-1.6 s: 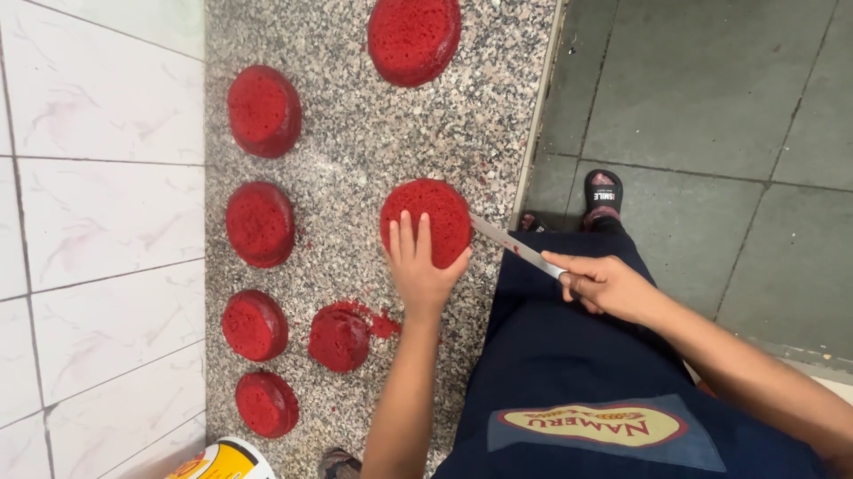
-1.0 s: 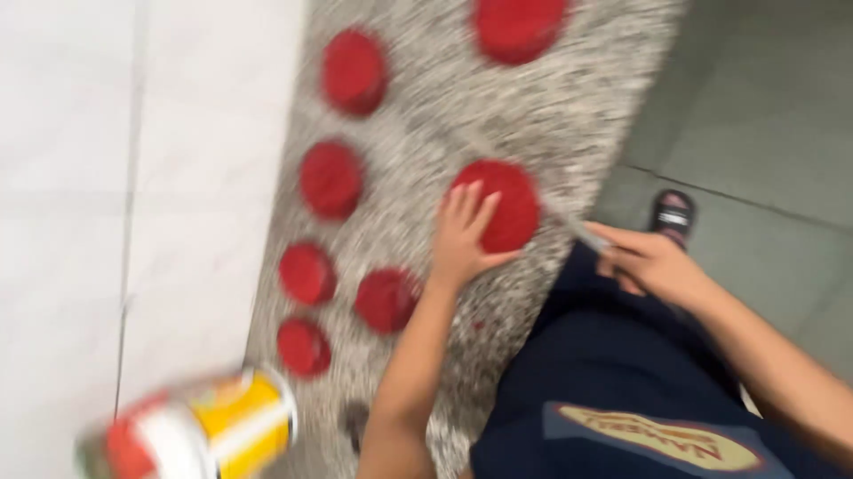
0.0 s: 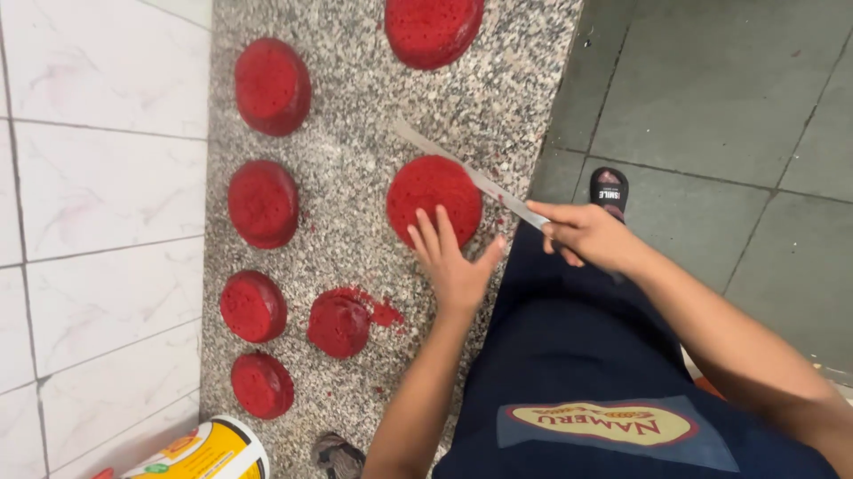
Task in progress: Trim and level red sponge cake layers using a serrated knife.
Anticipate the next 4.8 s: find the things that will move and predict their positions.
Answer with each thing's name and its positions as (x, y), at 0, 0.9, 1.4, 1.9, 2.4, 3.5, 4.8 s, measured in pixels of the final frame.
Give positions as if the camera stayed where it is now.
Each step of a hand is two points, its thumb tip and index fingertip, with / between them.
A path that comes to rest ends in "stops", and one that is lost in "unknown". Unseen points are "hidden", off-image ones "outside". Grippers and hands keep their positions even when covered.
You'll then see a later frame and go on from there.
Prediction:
long serrated knife with black handle: (507, 200) (503, 232) (496, 193) (525, 226) (510, 192) (519, 227) (511, 111)
left hand: (501, 244)/(437, 207) (471, 234)/(428, 191) (472, 244)/(423, 192) (478, 236)/(438, 184) (467, 235)/(430, 180) (477, 226)/(423, 175) (377, 265)/(337, 252)
right hand: (549, 230)/(527, 207) (553, 259)/(525, 235) (539, 217)/(513, 195) (577, 258)/(553, 233) (558, 220)/(528, 196) (568, 262)/(546, 237) (538, 141)/(525, 116)

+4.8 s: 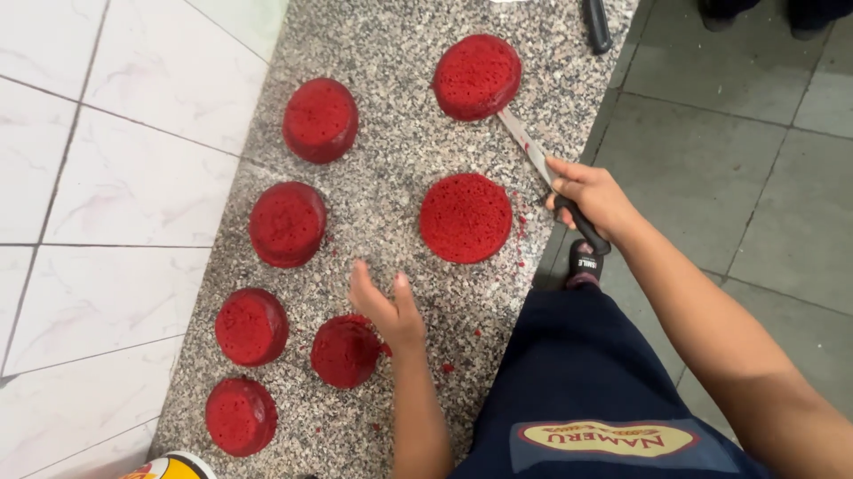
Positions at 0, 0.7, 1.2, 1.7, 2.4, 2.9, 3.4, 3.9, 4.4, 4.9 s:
long serrated knife with black handle: (536, 157) (528, 269) (532, 270) (663, 299) (498, 266) (552, 161) (547, 97) (564, 116) (501, 135) (466, 68)
flat round red cake layer: (465, 218) hidden hidden hidden (382, 233) (341, 251) (354, 88) outside outside outside
domed round red cake layer: (477, 77) (465, 207) (468, 206) (473, 203) (378, 244) (333, 270) (347, 112) (358, 6) (312, 3) (329, 6)
left hand: (399, 278)/(361, 262) (438, 189)/(410, 177) (460, 192)/(422, 176) (465, 188)/(447, 187) (357, 268)/(360, 224) (306, 296)/(309, 257) (311, 131)/(321, 100) (319, 21)/outside (275, 21)/(287, 0) (293, 24)/(303, 4)
right hand: (557, 185)/(546, 164) (583, 311)/(566, 289) (587, 309)/(567, 288) (722, 335)/(694, 316) (576, 314)/(541, 279) (588, 203)/(576, 171) (586, 132)/(575, 107) (620, 158)/(596, 130) (562, 152)/(529, 135) (514, 78)/(490, 64)

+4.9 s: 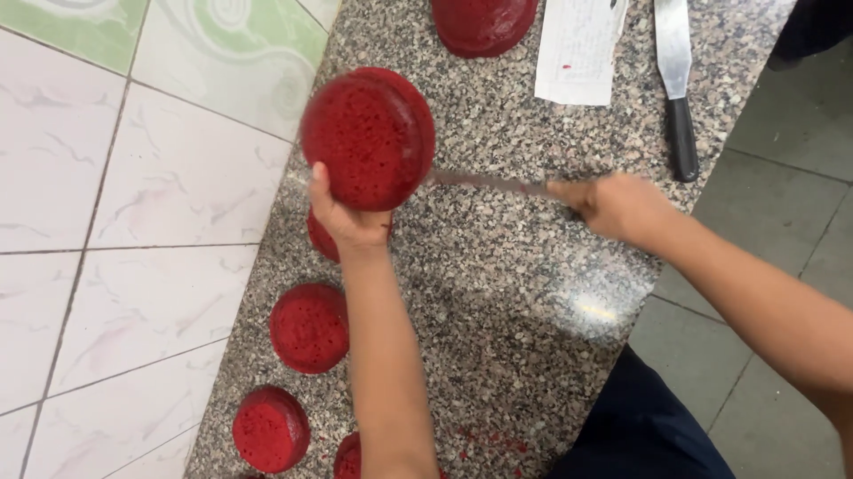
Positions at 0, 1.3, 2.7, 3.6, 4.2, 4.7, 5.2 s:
long serrated knife with black handle: (520, 186) (620, 313) (651, 248) (603, 403) (642, 390) (562, 353) (548, 335)
domed round red cake layer: (364, 142) (444, 152) stops
dark-topped round red cake: (482, 17) (482, 17) outside (365, 369) (488, 393) (493, 352) (493, 352)
left hand: (319, 169)/(330, 126) (434, 173)/(377, 153) outside (288, 446)/(313, 363) (537, 411)/(477, 360) (532, 374)/(483, 317) (531, 368)/(491, 320)
right hand: (579, 211)/(549, 185) (690, 370)/(660, 330) (700, 315)/(702, 279) (655, 457)/(632, 424) (682, 466)/(683, 428) (595, 401)/(583, 363) (582, 376)/(566, 343)

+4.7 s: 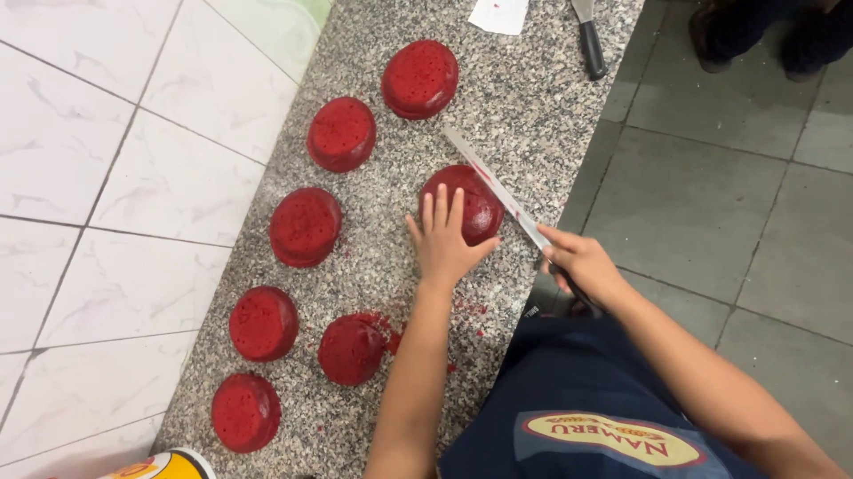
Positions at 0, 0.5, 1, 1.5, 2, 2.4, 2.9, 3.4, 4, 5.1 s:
long serrated knife with black handle: (520, 217) (509, 206) (499, 210) (499, 237) (540, 286) (558, 303) (454, 274) (414, 321) (412, 322) (403, 306)
left hand: (497, 242)/(455, 189) (497, 241)/(462, 193) (499, 243)/(463, 195) (498, 243)/(463, 195) (498, 255)/(459, 200) (401, 350)/(341, 318) (331, 357)/(371, 296) (367, 334)/(424, 278) (372, 355)/(419, 307) (366, 364)/(416, 299)
right hand: (547, 251)/(538, 228) (537, 234)/(524, 216) (524, 230)/(510, 214) (534, 261)/(518, 246) (583, 306)/(561, 289) (602, 328)/(580, 309) (521, 333)/(500, 323) (468, 326)/(491, 320) (471, 322)/(494, 313) (461, 313)/(484, 307)

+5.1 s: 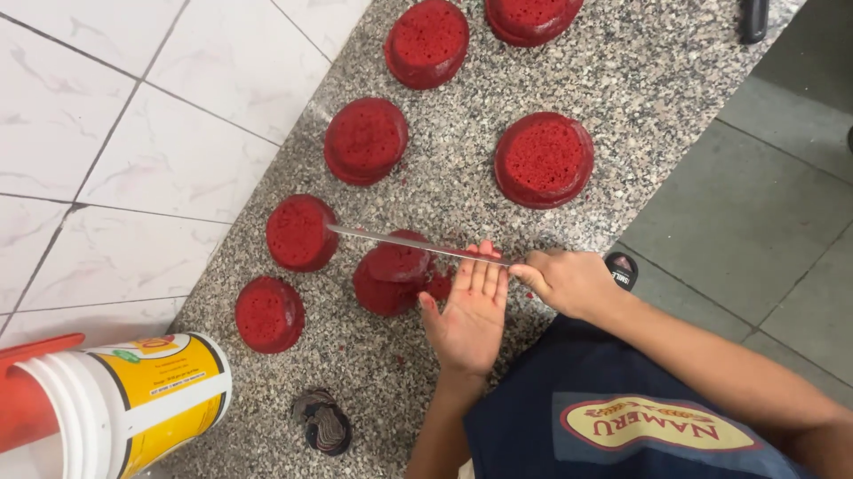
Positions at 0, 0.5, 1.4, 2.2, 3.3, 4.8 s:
long serrated knife with black handle: (453, 251) (428, 286) (493, 242) (476, 221) (483, 220) (483, 229)
left hand: (417, 297)/(475, 246) (446, 309)/(473, 243) (394, 299)/(456, 245) (403, 291)/(476, 258) (408, 294)/(498, 265) (410, 293)/(495, 251)
right hand: (517, 271)/(538, 272) (496, 298)/(517, 293) (534, 263)/(546, 272) (536, 254)/(549, 263) (537, 255)/(551, 267) (539, 260)/(556, 263)

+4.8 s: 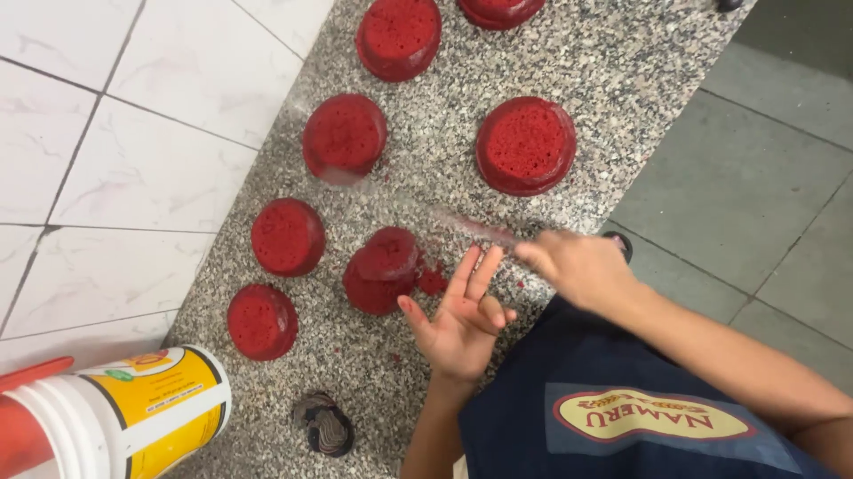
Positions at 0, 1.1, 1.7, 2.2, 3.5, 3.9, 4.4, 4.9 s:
long serrated knife with black handle: (467, 226) (430, 303) (433, 315) (454, 229) (449, 254) (471, 208) (430, 359) (430, 241)
left hand: (395, 300)/(479, 249) (382, 289)/(453, 236) (382, 284)/(462, 227) (387, 291)/(471, 232) (438, 319)/(486, 235) (424, 321)/(470, 242) (428, 283)/(520, 368) (456, 292)/(541, 398)
right hand: (525, 254)/(543, 255) (502, 311)/(524, 303) (502, 317)/(528, 307) (522, 257)/(543, 261) (517, 272)/(542, 266) (537, 246)/(545, 250) (500, 334)/(528, 297) (502, 255)/(540, 244)

